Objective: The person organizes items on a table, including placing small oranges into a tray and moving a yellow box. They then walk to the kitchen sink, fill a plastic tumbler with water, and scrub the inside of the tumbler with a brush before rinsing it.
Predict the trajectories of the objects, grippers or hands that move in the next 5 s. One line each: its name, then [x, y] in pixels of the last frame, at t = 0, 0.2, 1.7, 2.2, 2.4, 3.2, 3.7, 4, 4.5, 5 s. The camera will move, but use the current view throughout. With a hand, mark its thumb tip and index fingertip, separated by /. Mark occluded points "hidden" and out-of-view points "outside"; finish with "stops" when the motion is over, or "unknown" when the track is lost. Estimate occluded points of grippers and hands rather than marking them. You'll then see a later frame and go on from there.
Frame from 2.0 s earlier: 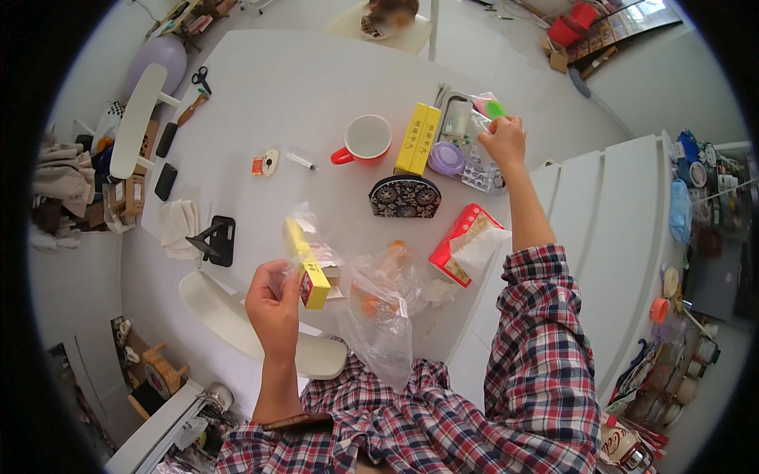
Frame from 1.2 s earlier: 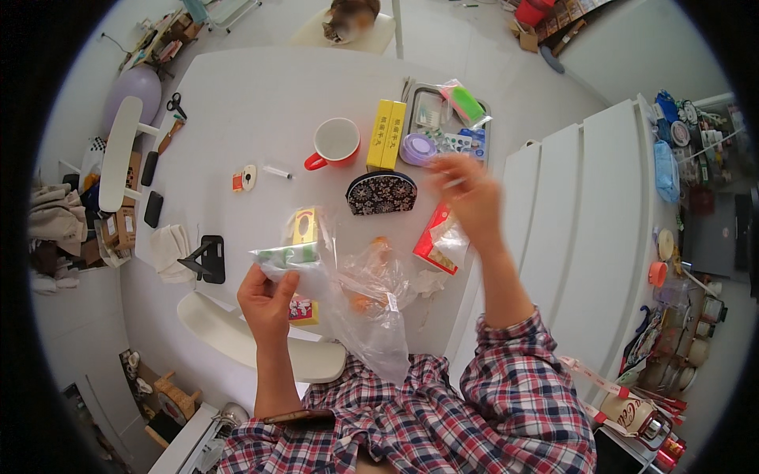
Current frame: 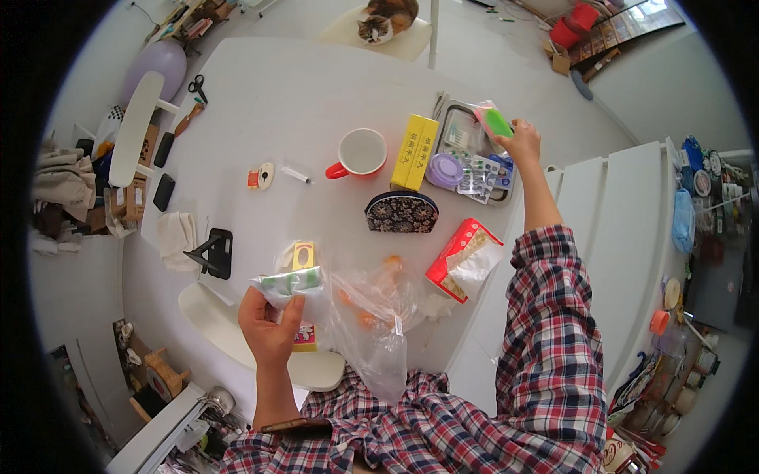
green and pink items in clear packet: [495, 122] [490, 120] [171, 458] [167, 457] [156, 439] [171, 350] [172, 357] [132, 377] [131, 435] outside
open yellow carton with red label: [304, 261] [302, 261] outside [199, 460] [202, 424] [256, 265] [266, 257] [201, 284] hidden hidden
white plastic pack with green print: [289, 286] [289, 291] [192, 444] [184, 442] [179, 427] [204, 376] [205, 377] [167, 379] [142, 425] outside
left hand: [299, 299]/[287, 285] [297, 302]/[284, 292] [189, 446]/[189, 440] [180, 446]/[181, 442] [173, 431]/[173, 421] [204, 378]/[204, 372] [205, 380]/[204, 376] [165, 381]/[167, 376] [142, 429]/[141, 424] outside
right hand: [496, 137]/[514, 124] [490, 139]/[505, 120] [192, 435]/[171, 431] [222, 450]/[195, 424] [219, 424]/[203, 402] [260, 265]/[271, 255] [268, 257]/[284, 254] [203, 308]/[210, 311] [141, 410]/[141, 409] [132, 457]/[136, 457]

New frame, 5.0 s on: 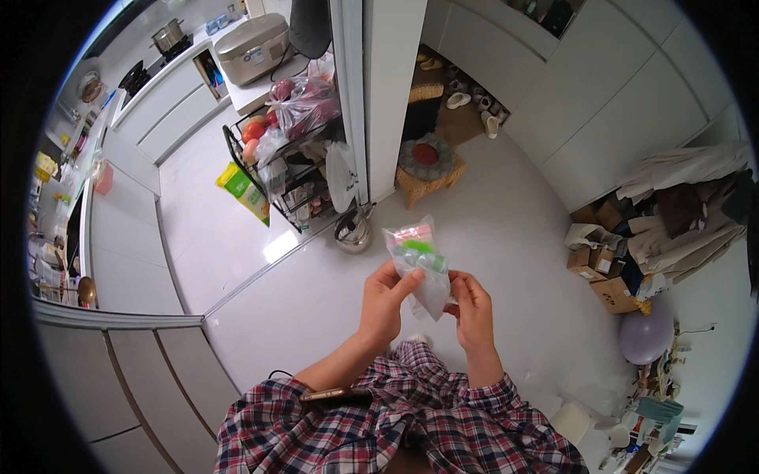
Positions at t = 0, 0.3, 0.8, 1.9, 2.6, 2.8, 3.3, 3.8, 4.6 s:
green and pink items in clear packet: [414, 242] [440, 197] [395, 150] [498, 107] [549, 89] [535, 70] [522, 24] [527, 15] outside
white plastic pack with green print: [425, 277] [442, 225] [351, 148] hidden hidden hidden hidden hidden hidden
left hand: [420, 273]/[423, 262] [434, 216]/[440, 211] [343, 146]/[352, 140] [479, 96]/[473, 88] [537, 80]/[532, 80] [523, 63]/[522, 64] [515, 19]/[511, 17] [520, 11]/[517, 9] outside
right hand: [456, 281]/[446, 274] [455, 232]/[444, 227] [402, 150]/[394, 149] [505, 109]/[498, 111] [559, 84]/[555, 84] [553, 59]/[549, 61] [553, 24]/[555, 24] [567, 26]/[563, 25] [561, 24]/[557, 24]

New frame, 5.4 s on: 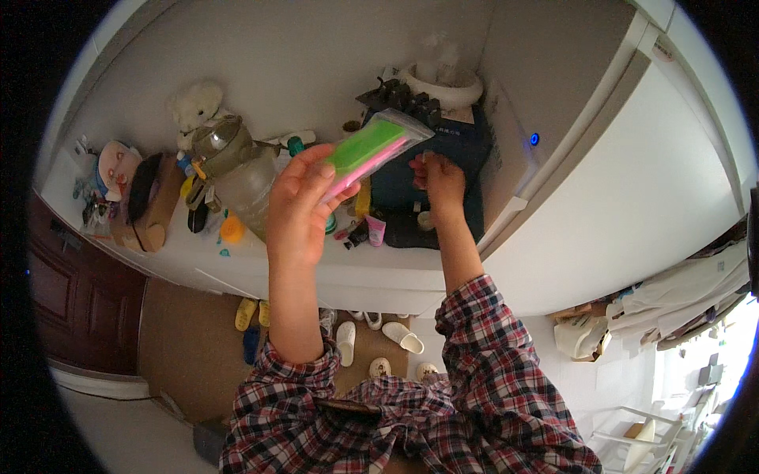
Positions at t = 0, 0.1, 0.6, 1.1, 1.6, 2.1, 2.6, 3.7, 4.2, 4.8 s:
green and pink items in clear packet: [371, 149] [368, 159] [361, 191] [375, 171] [400, 176] hidden hidden hidden hidden hidden
dark teal drawer with pull tab: [409, 192] [409, 192] [423, 190] [421, 205] [426, 202] [436, 203] [411, 189] hidden hidden hidden
left hand: [327, 167]/[330, 148] [338, 182]/[334, 155] [348, 218]/[334, 183] [355, 180]/[342, 166] [403, 182]/[387, 175] [422, 185]/[403, 188] [353, 205]/[350, 201] outside [570, 423]/[578, 423] [610, 461]/[615, 462]
right hand: [423, 154]/[413, 162] [421, 160]/[413, 167] [413, 187]/[426, 198] [415, 208]/[427, 219] [413, 209]/[424, 220] [414, 210]/[423, 217] [410, 180]/[421, 190] outside [481, 472]/[482, 470] outside

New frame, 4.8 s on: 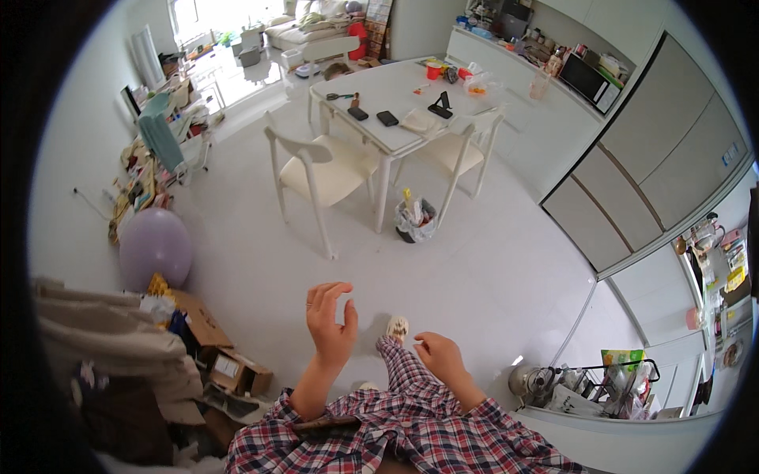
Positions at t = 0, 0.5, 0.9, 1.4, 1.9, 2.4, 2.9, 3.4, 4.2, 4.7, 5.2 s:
large clear plastic bag: [480, 88] [480, 88] [480, 88] [480, 88] [480, 88] [480, 88] [478, 93] [476, 99] [469, 99] [473, 100] [473, 104]
left hand: [348, 301]/[348, 288] [374, 164]/[375, 154] [376, 138]/[377, 132] [435, 116]/[438, 111] [517, 120]/[520, 115] [485, 99]/[485, 98] [473, 103]/[472, 101] [470, 106]/[467, 107] [467, 101]/[463, 105] [471, 98]/[465, 101] [475, 112]/[466, 107]
right hand: [416, 345]/[418, 337] [408, 196]/[409, 192] [399, 160]/[400, 159] [476, 159]/[477, 160] [552, 164]/[551, 165] [511, 103]/[509, 102] [477, 103]/[475, 102] [475, 102]/[473, 105] [475, 109]/[469, 110] stops

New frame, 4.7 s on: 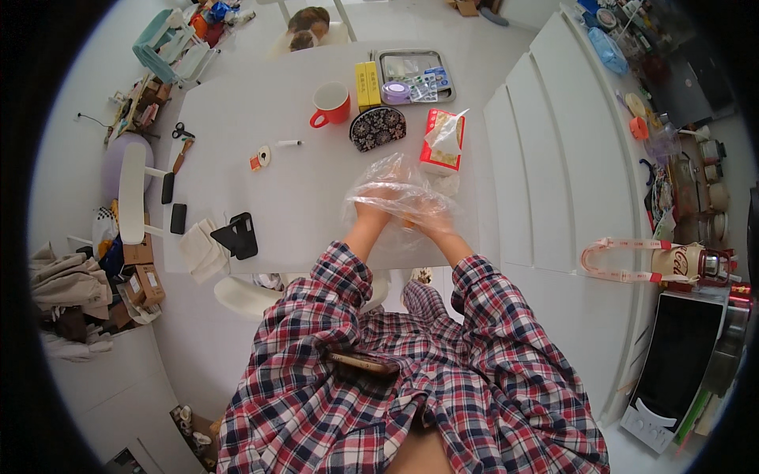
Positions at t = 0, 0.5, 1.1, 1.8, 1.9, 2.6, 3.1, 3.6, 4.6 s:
large clear plastic bag: [400, 197] [409, 195] [398, 209] [352, 207] [354, 206] [352, 207] [344, 208] [336, 207] [364, 210]
small orange: hidden hidden hidden [323, 207] [322, 203] [327, 203] [317, 209] [307, 200] [280, 247]
small orange: hidden hidden hidden [327, 232] [325, 229] [327, 228] [318, 225] [315, 223] [296, 267]
small orange: hidden hidden hidden [347, 213] [348, 212] [342, 208] [351, 219] [345, 206] [299, 227]
small orange: hidden hidden hidden [355, 231] [357, 230] [360, 232] [371, 242] [373, 226] [312, 248]
left hand: [404, 187]/[398, 180] [402, 213]/[404, 188] [388, 214]/[385, 206] [322, 205]/[332, 207] [316, 203]/[327, 204] [322, 201]/[336, 203] [311, 197]/[321, 197] [308, 200]/[319, 200] [266, 245]/[285, 234]
right hand: [403, 210]/[410, 202] [411, 210]/[418, 204] [394, 222]/[403, 208] [341, 211]/[342, 209] [343, 209]/[342, 207] [343, 207]/[341, 217] [349, 222]/[346, 216] [352, 197]/[334, 201] [339, 205]/[339, 204]

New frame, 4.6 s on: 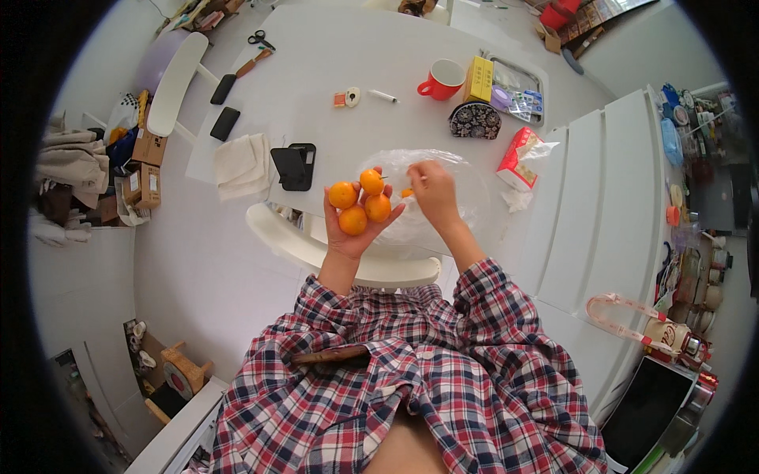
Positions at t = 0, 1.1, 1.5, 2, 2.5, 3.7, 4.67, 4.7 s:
large clear plastic bag: [433, 190] [431, 192] [445, 202] stops
small orange: [343, 194] [350, 195] [327, 183] [405, 173] [526, 201] [492, 156] [494, 149] [494, 149]
small orange: [352, 220] [357, 218] [338, 209] [414, 213] [533, 233] [506, 178] [506, 170] [507, 170]
small orange: [371, 181] [375, 186] [356, 169] [446, 168] [549, 196] [512, 149] stops
small orange: [377, 207] [378, 209] [362, 196] [448, 204] [552, 226] [524, 172] [523, 163] [524, 164]
small orange: hidden hidden [415, 196] [506, 176] [570, 188] [512, 63] stops
small orange: [407, 193] [399, 204] [395, 212] [508, 210] [574, 212] hidden hidden hidden
left hand: [326, 186]/[355, 183] [334, 188]/[364, 186] [309, 176]/[342, 169] [386, 165]/[426, 163] [512, 190]/[540, 189] [475, 150]/[499, 142] [476, 142]/[500, 138] [476, 142]/[500, 138]
right hand: [412, 176]/[410, 174] [397, 215]/[405, 203] [428, 186]/[400, 192] [524, 173]/[498, 178] [577, 186]/[562, 176] [505, 82]/[496, 70] [507, 87]/[504, 80] [508, 87]/[506, 80]

